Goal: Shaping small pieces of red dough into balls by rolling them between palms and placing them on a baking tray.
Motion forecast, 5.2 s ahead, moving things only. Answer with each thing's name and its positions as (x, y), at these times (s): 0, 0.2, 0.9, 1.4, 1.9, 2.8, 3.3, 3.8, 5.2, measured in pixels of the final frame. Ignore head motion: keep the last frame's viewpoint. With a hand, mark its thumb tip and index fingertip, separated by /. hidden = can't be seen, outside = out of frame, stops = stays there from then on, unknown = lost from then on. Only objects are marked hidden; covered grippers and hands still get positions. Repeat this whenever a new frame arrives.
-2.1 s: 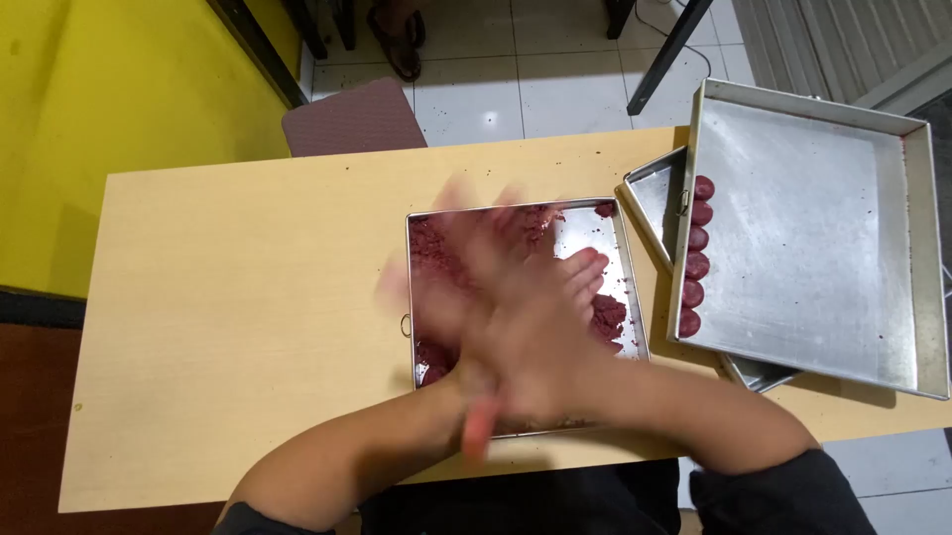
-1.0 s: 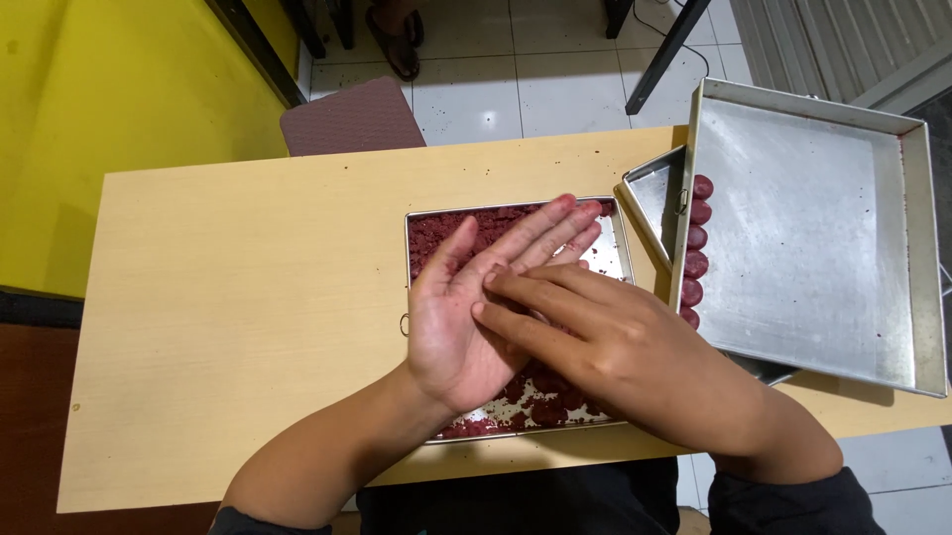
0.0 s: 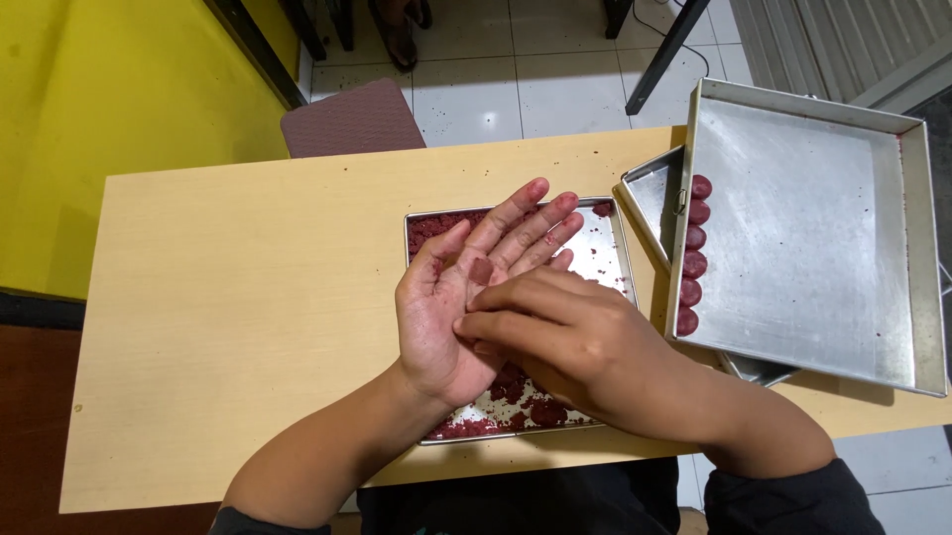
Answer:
smooth red dough ball: (511, 308) (500, 312) (465, 326) (453, 317) (441, 307) (523, 291) (577, 281) (543, 256) hidden
left hand: (467, 225)/(543, 187) (448, 216)/(533, 175) (443, 212)/(529, 172) (449, 218)/(528, 176) (408, 195)/(488, 133) (438, 214)/(527, 172) (521, 253)/(552, 197) (529, 252)/(538, 213) (526, 257)/(526, 242)
right hand: (493, 347)/(461, 322) (480, 342)/(451, 310) (480, 349)/(460, 296) (510, 308)/(527, 271) (493, 359)/(449, 298) (479, 354)/(447, 324) (565, 303)/(575, 253) (536, 269)/(539, 231) (528, 260)/(534, 249)

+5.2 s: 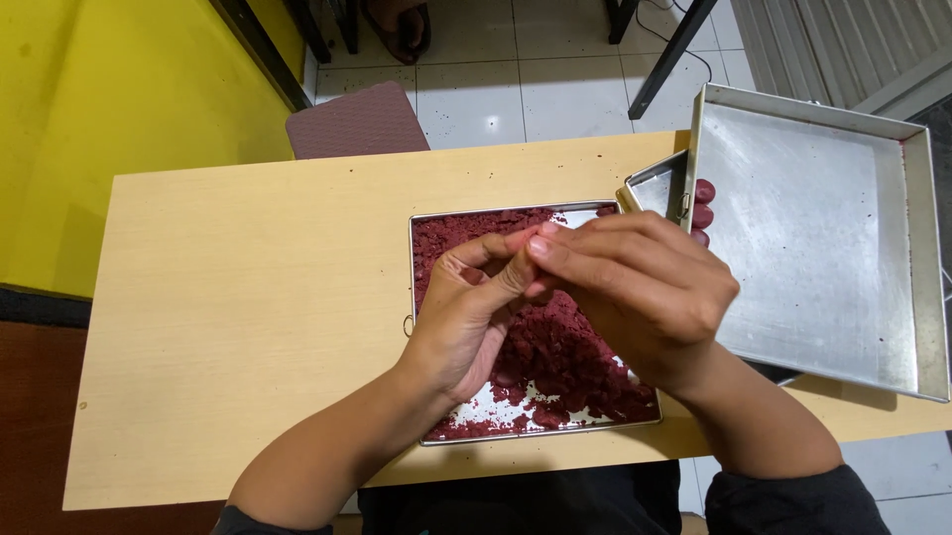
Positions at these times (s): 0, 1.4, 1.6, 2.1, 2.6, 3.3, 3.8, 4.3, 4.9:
smooth red dough ball: hidden (565, 254) (566, 263) (556, 265) (473, 297) hidden hidden hidden hidden
left hand: (532, 259)/(532, 245) (557, 280)/(549, 210) (559, 280)/(553, 221) (553, 283)/(537, 194) (441, 195)/(540, 162) (509, 276)/(553, 235) (478, 223)/(548, 203) (501, 258)/(563, 242) (492, 238)/(559, 223)
right hand: (535, 263)/(541, 251) (558, 269)/(558, 220) (554, 258)/(554, 236) (550, 267)/(542, 234) (493, 341)/(469, 236) (507, 324)/(484, 166) (459, 530)/(387, 418) (530, 400)/(463, 218) outside/(383, 418)

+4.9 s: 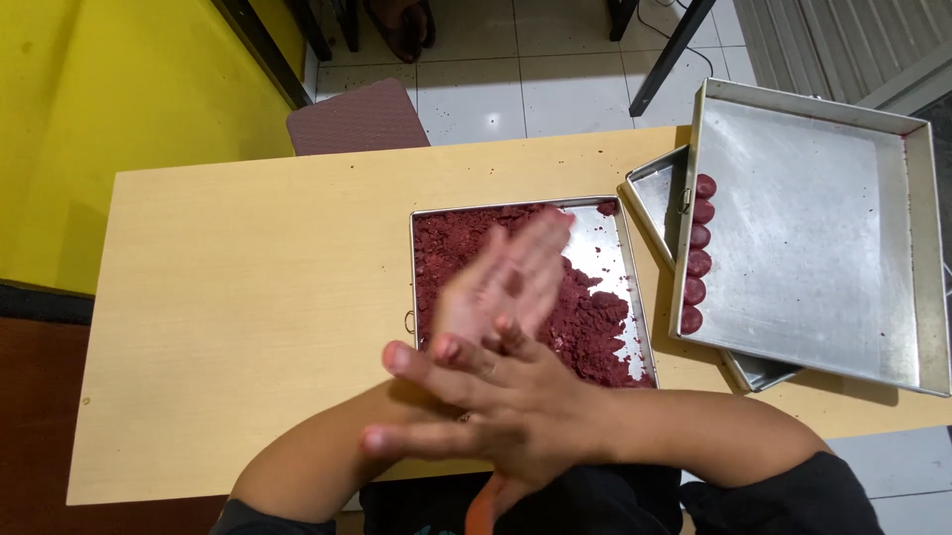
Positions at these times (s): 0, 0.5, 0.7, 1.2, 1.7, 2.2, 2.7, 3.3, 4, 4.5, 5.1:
smooth red dough ball: hidden hidden hidden hidden hidden (493, 292) (486, 269) (483, 270) (468, 285) (469, 286) (725, 157)
left hand: (494, 231)/(562, 216) (472, 253)/(503, 216) (487, 229)/(555, 213) (466, 254)/(532, 173) (468, 198)/(568, 173) (477, 195)/(562, 168) (441, 169)/(543, 139) (447, 166)/(538, 127) (412, 165)/(532, 111) (412, 167)/(525, 113) (467, 210)/(522, 174)
right hand: outside/(386, 408) outside/(379, 434) (481, 534)/(386, 412) (498, 518)/(407, 354) (541, 373)/(503, 279) (532, 362)/(489, 275) (518, 304)/(480, 230) (520, 322)/(496, 250) (538, 373)/(494, 242) (519, 381)/(462, 279) (708, 168)/(721, 141)

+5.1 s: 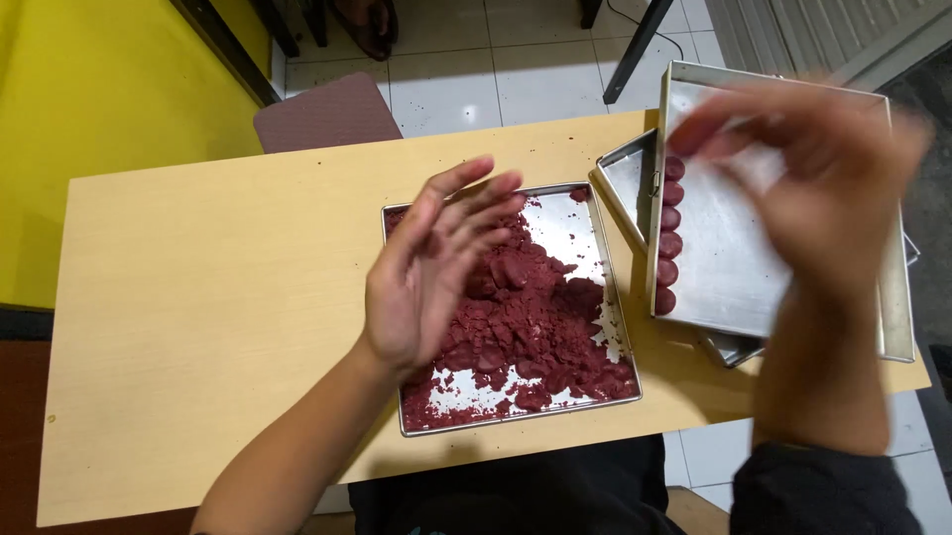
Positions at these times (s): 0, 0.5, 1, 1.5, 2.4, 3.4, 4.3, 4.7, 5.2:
red dough lump: (510, 270) (512, 270) (516, 267) (535, 257) (577, 214) (530, 211) (522, 222) (531, 223) (523, 227)
left hand: (432, 203)/(487, 165) (507, 298)/(505, 249) (524, 287)/(517, 260) (522, 267)/(527, 205) (508, 233)/(529, 206) (523, 232)/(527, 185) (522, 241)/(522, 197) (512, 242)/(520, 196) (519, 241)/(515, 217)
right hand: (671, 151)/(681, 123) (679, 138)/(676, 130) (586, 208)/(579, 154) (525, 272)/(509, 248) (556, 224)/(554, 203) (565, 213)/(560, 177) (525, 236)/(521, 202) (545, 233)/(546, 193) (530, 238)/(539, 218)

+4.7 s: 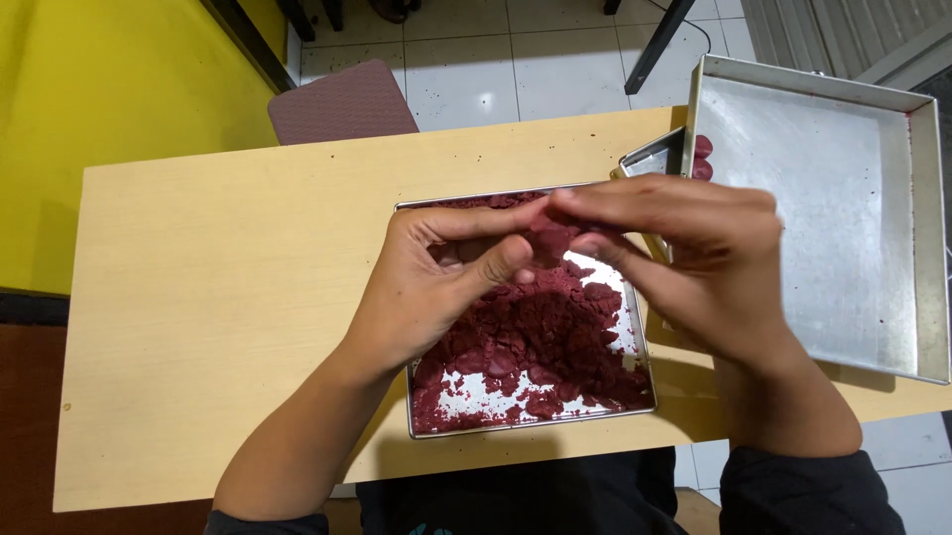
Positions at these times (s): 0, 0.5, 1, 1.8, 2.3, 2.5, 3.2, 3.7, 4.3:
red dough lump: (552, 238) (543, 241) (615, 187) (570, 214) (570, 208) (549, 219) hidden hidden (482, 301)
left hand: (532, 258)/(541, 208) (538, 255)/(535, 229) (510, 218)/(512, 148) (529, 231)/(520, 202) (511, 213)/(519, 160) (505, 240)/(522, 160) (476, 245)/(491, 131) (452, 206)/(512, 143) (496, 203)/(535, 147)
right hand: (565, 248)/(569, 207) (550, 253)/(561, 233) (612, 196)/(640, 156) (572, 230)/(583, 189) (571, 218)/(578, 185) (557, 210)/(550, 198) (569, 209)/(535, 212) (519, 278)/(514, 263) (498, 302)/(481, 299)

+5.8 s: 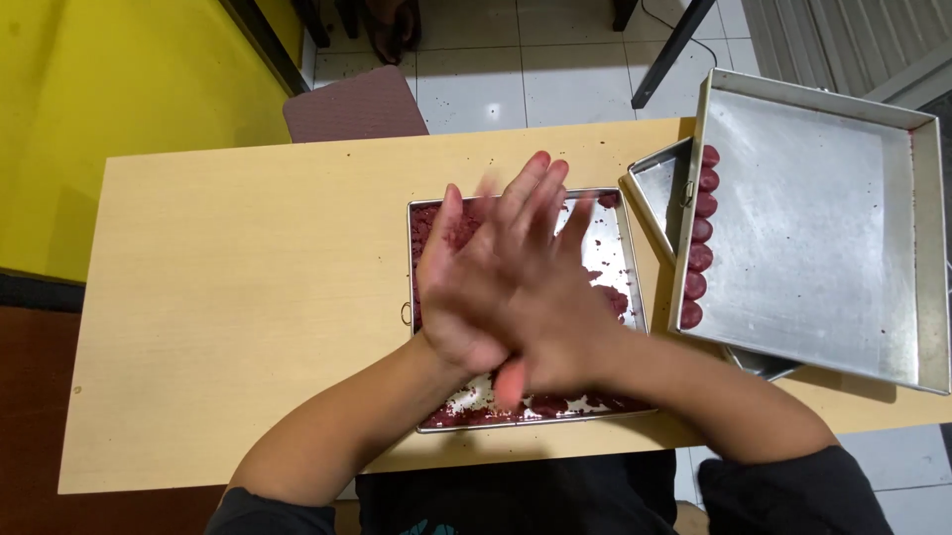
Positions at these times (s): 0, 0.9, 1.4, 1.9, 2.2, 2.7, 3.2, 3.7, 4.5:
red dough lump: hidden (550, 267) (563, 245) (565, 217) (567, 218) (567, 214) (572, 213) (569, 221) hidden
left hand: (456, 188)/(559, 163) (464, 190)/(569, 159) (517, 230)/(539, 173) (584, 260)/(533, 183) (567, 254)/(528, 186) (577, 252)/(534, 182) (545, 235)/(522, 175) (558, 234)/(531, 191) (515, 208)/(583, 183)
right hand: (506, 429)/(442, 268) (561, 291)/(541, 252) (568, 262)/(552, 225) (558, 241)/(569, 193) (562, 242)/(570, 194) (560, 235)/(568, 190) (563, 238)/(571, 188) (570, 241)/(564, 202) (514, 393)/(467, 227)

